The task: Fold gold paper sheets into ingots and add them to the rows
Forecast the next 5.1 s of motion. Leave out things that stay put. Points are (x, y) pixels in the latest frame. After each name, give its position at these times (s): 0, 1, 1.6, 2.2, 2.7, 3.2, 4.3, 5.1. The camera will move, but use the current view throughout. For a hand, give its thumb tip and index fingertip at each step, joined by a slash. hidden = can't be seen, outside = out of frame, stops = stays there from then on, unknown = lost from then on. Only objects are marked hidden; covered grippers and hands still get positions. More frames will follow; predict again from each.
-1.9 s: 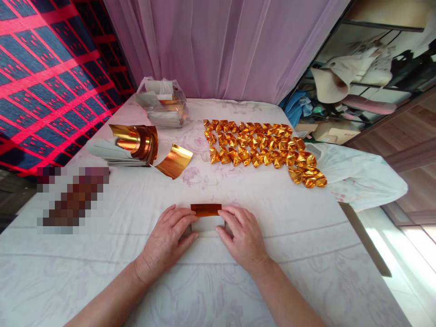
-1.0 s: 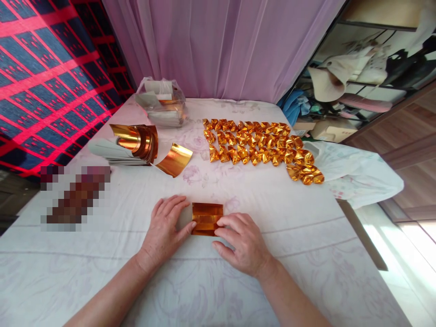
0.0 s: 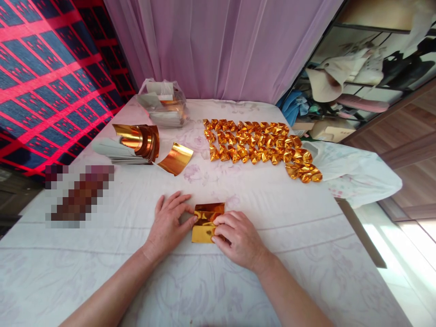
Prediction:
gold foil paper sheet with white back: (207, 223) (205, 217) (213, 206) (211, 212) (208, 221) (208, 222) stops
left hand: (192, 216)/(192, 216) (194, 218)/(194, 221) (203, 229)/(212, 224) (187, 214)/(188, 202) (193, 219)/(194, 222) (194, 216)/(192, 218) (209, 244)/(212, 217) (211, 243)/(211, 218)
right hand: (214, 233)/(216, 238) (211, 229)/(204, 213) (213, 227)/(212, 227) (224, 221)/(229, 236) (222, 222)/(227, 238) (222, 218)/(224, 228) (226, 211)/(223, 200) (223, 213)/(215, 209)

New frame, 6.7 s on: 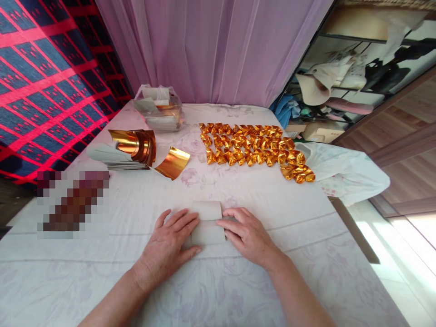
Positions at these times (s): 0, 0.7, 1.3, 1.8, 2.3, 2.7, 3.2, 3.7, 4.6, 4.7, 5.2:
gold foil paper sheet with white back: (207, 223) (206, 221) (207, 221) (208, 219) (207, 215) stops
left hand: (198, 245)/(200, 221) (204, 244)/(202, 222) (200, 237)/(200, 222) (196, 233)/(197, 230) (196, 224)/(197, 224) (194, 224)/(203, 213) (210, 246)/(214, 225) (215, 258)/(217, 225) stops
right hand: (229, 227)/(216, 223) (225, 231)/(215, 227) (223, 233)/(215, 220) (220, 235)/(214, 223) (222, 221)/(219, 225) (221, 216)/(221, 224) (221, 216)/(221, 223) (221, 215)/(221, 222) (221, 215)/(220, 222) (220, 216)/(221, 222) (222, 216)/(221, 210)

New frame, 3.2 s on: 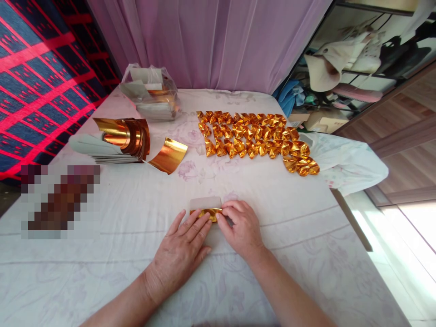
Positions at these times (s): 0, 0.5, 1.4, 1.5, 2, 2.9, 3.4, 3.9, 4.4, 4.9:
left hand: (209, 243)/(213, 222) (215, 254)/(216, 221) (215, 252)/(216, 221) (215, 252)/(216, 221) (215, 253)/(215, 222) (214, 252)/(215, 222) (214, 252)/(215, 222) (215, 252)/(216, 222) (214, 251)/(215, 224) (210, 249)/(213, 226)
right hand: (221, 212)/(220, 219) (221, 211)/(221, 218) (220, 211)/(220, 218) (220, 212)/(220, 218) (222, 212)/(221, 206) (220, 218)/(219, 215) stops

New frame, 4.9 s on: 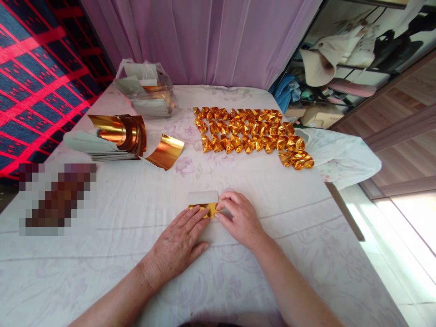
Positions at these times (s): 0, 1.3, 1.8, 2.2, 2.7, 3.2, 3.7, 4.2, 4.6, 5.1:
left hand: (208, 242)/(211, 220) (189, 232)/(191, 223) (191, 231)/(190, 224) (190, 231)/(192, 222) (204, 238)/(205, 218) (190, 238)/(195, 220) (187, 232)/(192, 218) (192, 231)/(196, 216) (198, 231)/(199, 214) (197, 233)/(199, 216)
right hand: (219, 211)/(217, 211) (219, 212)/(217, 211) (206, 214)/(215, 211) (218, 213)/(216, 210) (217, 212)/(217, 209) (221, 210)/(216, 208) (225, 208)/(215, 206) (217, 212)/(208, 203) (209, 227)/(202, 206) (214, 218)/(210, 198)

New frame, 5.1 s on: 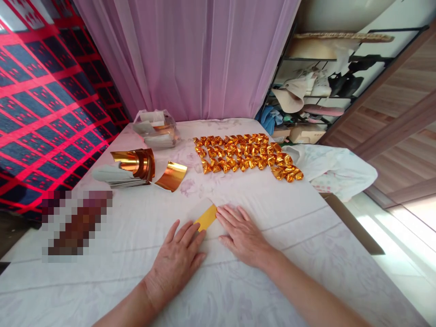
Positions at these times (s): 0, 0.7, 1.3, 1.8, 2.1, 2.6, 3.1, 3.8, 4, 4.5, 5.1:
left hand: (204, 251)/(205, 234) (208, 249)/(207, 232) (206, 250)/(207, 233) (205, 249)/(207, 234) (203, 248)/(204, 238) (195, 240)/(202, 227) (197, 235)/(199, 228) (197, 233)/(199, 226) (196, 233)/(199, 228) (196, 234)/(200, 231) (196, 238)/(203, 227)
right hand: (219, 235)/(214, 215) (209, 247)/(203, 221) (214, 238)/(211, 212) (210, 248)/(205, 220) (211, 245)/(206, 218) (211, 231)/(204, 227) (206, 231)/(203, 227) (206, 227)/(204, 228) (208, 225)/(206, 229) stops

